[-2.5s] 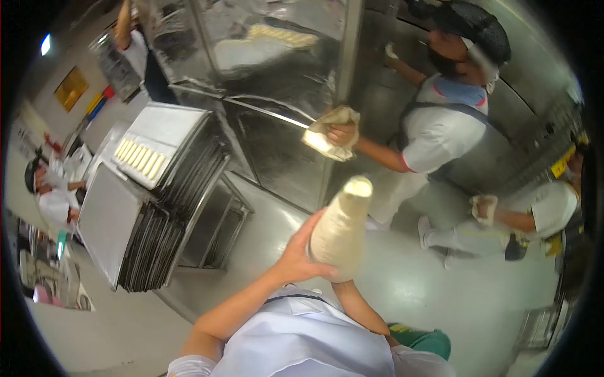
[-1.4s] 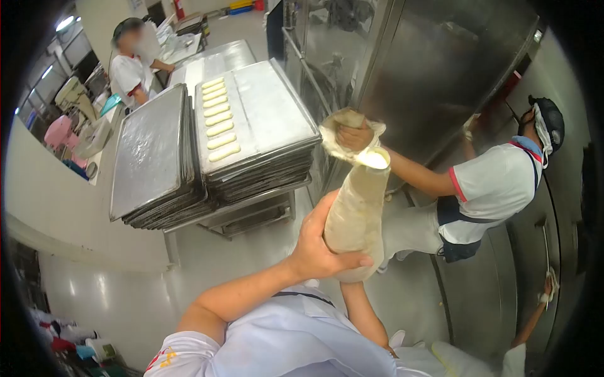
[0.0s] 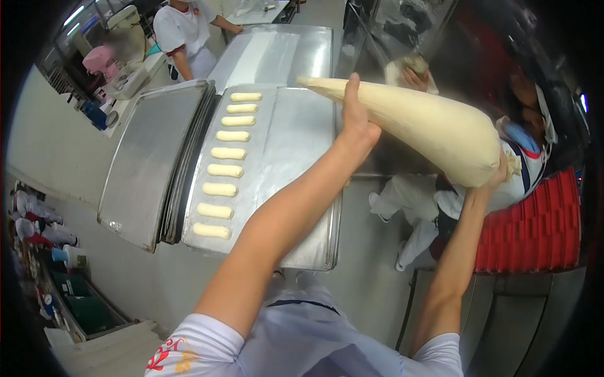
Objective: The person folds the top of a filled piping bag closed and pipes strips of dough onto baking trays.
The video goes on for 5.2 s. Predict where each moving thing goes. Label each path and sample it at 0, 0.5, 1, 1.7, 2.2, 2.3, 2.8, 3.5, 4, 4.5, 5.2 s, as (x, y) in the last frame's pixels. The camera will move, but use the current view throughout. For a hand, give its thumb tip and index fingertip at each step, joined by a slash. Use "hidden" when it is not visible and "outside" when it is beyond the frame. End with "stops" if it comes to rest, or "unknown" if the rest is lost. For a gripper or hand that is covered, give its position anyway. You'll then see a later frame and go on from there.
cream cloth piping bag: (427, 126) (415, 109) (412, 106) (431, 114) (415, 119) (415, 119) (436, 128) (431, 137) (429, 145) (438, 155) (425, 175)
left hand: (372, 88)/(373, 76) (343, 79)/(359, 80) (335, 83)/(352, 83) (361, 88)/(377, 88) (336, 94)/(351, 95) (336, 96)/(352, 95) (363, 98)/(378, 98) (358, 116)/(368, 110) (341, 122)/(358, 120) (359, 130)/(376, 130) (341, 143)/(363, 141)
right hand: (500, 151)/(490, 137) (489, 113)/(480, 104) (487, 104)/(478, 97) (500, 115)/(492, 106) (493, 117)/(487, 105) (492, 115)/(484, 103) (508, 132)/(501, 122) (503, 129)/(497, 122) (511, 141)/(503, 131) (512, 144)/(508, 145) (504, 178)/(498, 176)

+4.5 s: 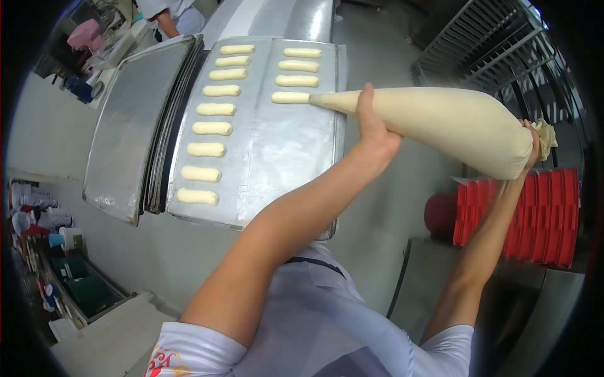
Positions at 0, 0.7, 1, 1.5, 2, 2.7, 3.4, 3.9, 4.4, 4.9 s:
cream cloth piping bag: (451, 123) (438, 143) (434, 137) (450, 144) (442, 159) (455, 177) (446, 192) (439, 213) (439, 218) (442, 238)
left hand: (366, 86)/(384, 88) (346, 98)/(370, 98) (337, 99)/(363, 99) unknown
right hand: (527, 128)/(523, 127) (518, 161)/(513, 158) (517, 147)/(509, 141) (527, 156)/(520, 149) (530, 177)/(523, 169) (535, 192)/(527, 182) (534, 197)/(526, 189) (528, 221)/(520, 208) (533, 220)/(527, 211) (532, 240)/(525, 236)

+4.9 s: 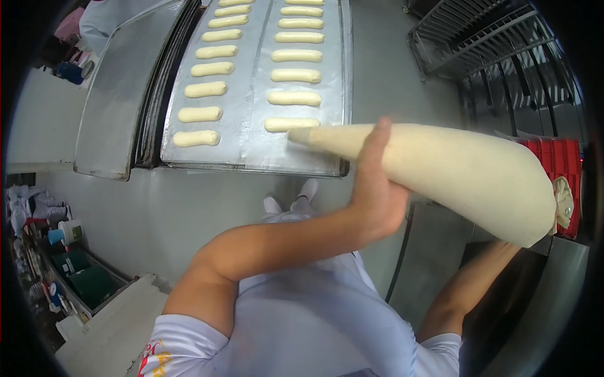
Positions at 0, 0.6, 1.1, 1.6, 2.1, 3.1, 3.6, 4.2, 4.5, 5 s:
cream cloth piping bag: (464, 173) (462, 182) (459, 199) (454, 235) (427, 257) (452, 203) (471, 110) (448, 81) (404, 20) outside
left hand: (375, 125)/(403, 125) (374, 136)/(403, 140) (455, 177)/(453, 163) (452, 291)/(462, 230) (436, 306)/(447, 267) (436, 318)/(457, 215) (323, 86)/(316, 53) (314, 82)/(306, 46) outside outside
right hand: (547, 190)/(539, 185) (551, 194)/(544, 195) (485, 211)/(476, 205) (393, 228)/(383, 223) (388, 235)/(379, 227) (418, 237)/(414, 216) (438, 146)/(435, 129) (432, 127)/(427, 107) (459, 96)/(454, 79) (461, 21)/(447, 12)

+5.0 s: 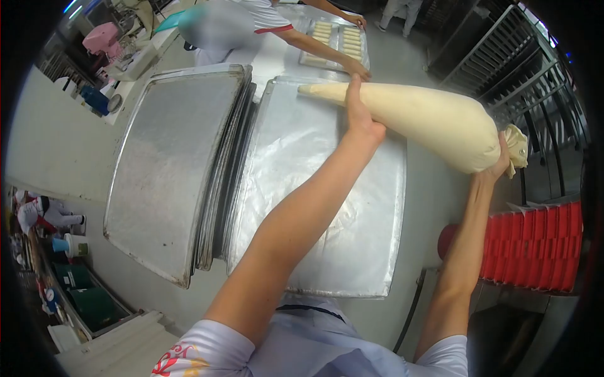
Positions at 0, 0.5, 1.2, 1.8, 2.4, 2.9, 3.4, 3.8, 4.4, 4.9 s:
cream cloth piping bag: (434, 119) (428, 112) (448, 126) (430, 125) (439, 129) (451, 148) (464, 164) (474, 179) (474, 154) (451, 155)
left hand: (354, 75)/(370, 75) (344, 77)/(362, 74) (378, 84)/(394, 86) (345, 90)/(365, 93) (357, 97)/(377, 98) (413, 94)/(424, 100) (316, 68)/(334, 63) (324, 88)/(325, 82) (489, 128)/(473, 105) (382, 93)/(400, 97)
right hand: (501, 136)/(491, 125) (497, 119)/(487, 110) (512, 137)/(503, 128) (502, 130)/(491, 120) (508, 134)/(500, 123) (492, 172)/(486, 163) (460, 198)/(459, 188) (455, 210)/(454, 201) (481, 200)/(486, 194) (516, 183)/(507, 167)

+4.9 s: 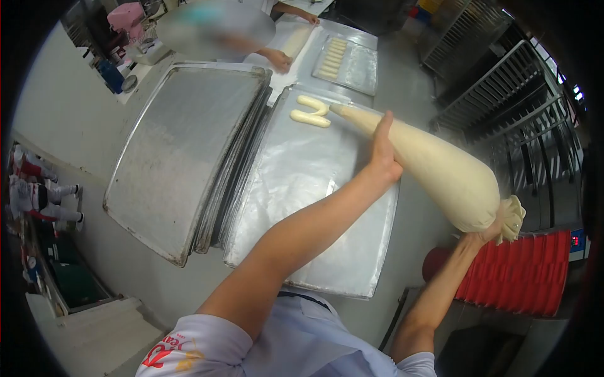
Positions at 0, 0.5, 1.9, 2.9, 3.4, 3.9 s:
cream cloth piping bag: (442, 173) (438, 166) (441, 160) (426, 177) (419, 170) (438, 185)
left hand: (387, 111)/(402, 118) (379, 113)/(394, 120) (389, 122)/(398, 116) (357, 123)/(374, 127) (348, 125)/(364, 127) (376, 138)/(389, 141)
right hand: (501, 204)/(493, 189) (500, 195)/(489, 180) (502, 178)/(494, 168) (491, 198)/(484, 186) (491, 183)/(484, 175) (501, 202)/(494, 192)

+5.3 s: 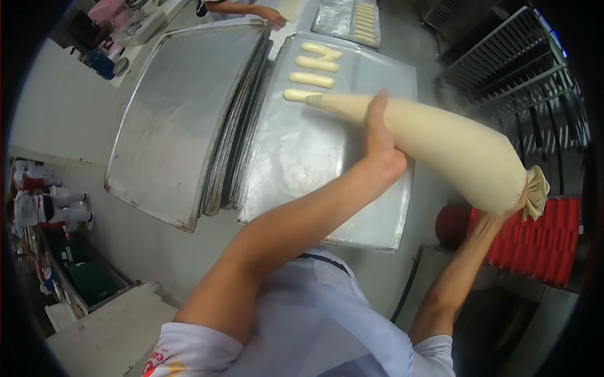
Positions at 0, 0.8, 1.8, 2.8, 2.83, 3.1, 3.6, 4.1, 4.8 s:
cream cloth piping bag: (451, 148) (454, 166) (430, 173) (430, 200) (433, 201) (444, 212) (418, 223) (440, 237) (422, 253)
left hand: (378, 93)/(393, 96) (396, 115)/(406, 117) (355, 127)/(371, 127) (352, 156)/(370, 152) (356, 157)/(373, 154) (383, 166)/(397, 165) (341, 182)/(362, 177) (383, 200)/(395, 195) (352, 215)/(374, 212)
right hand: (521, 175)/(514, 162) (521, 185)/(515, 176) (503, 194)/(501, 182) (500, 216)/(499, 206) (500, 218)/(500, 207) (510, 233)/(507, 219) (500, 238)/(496, 224) (501, 255)/(506, 246) (500, 263)/(498, 256)

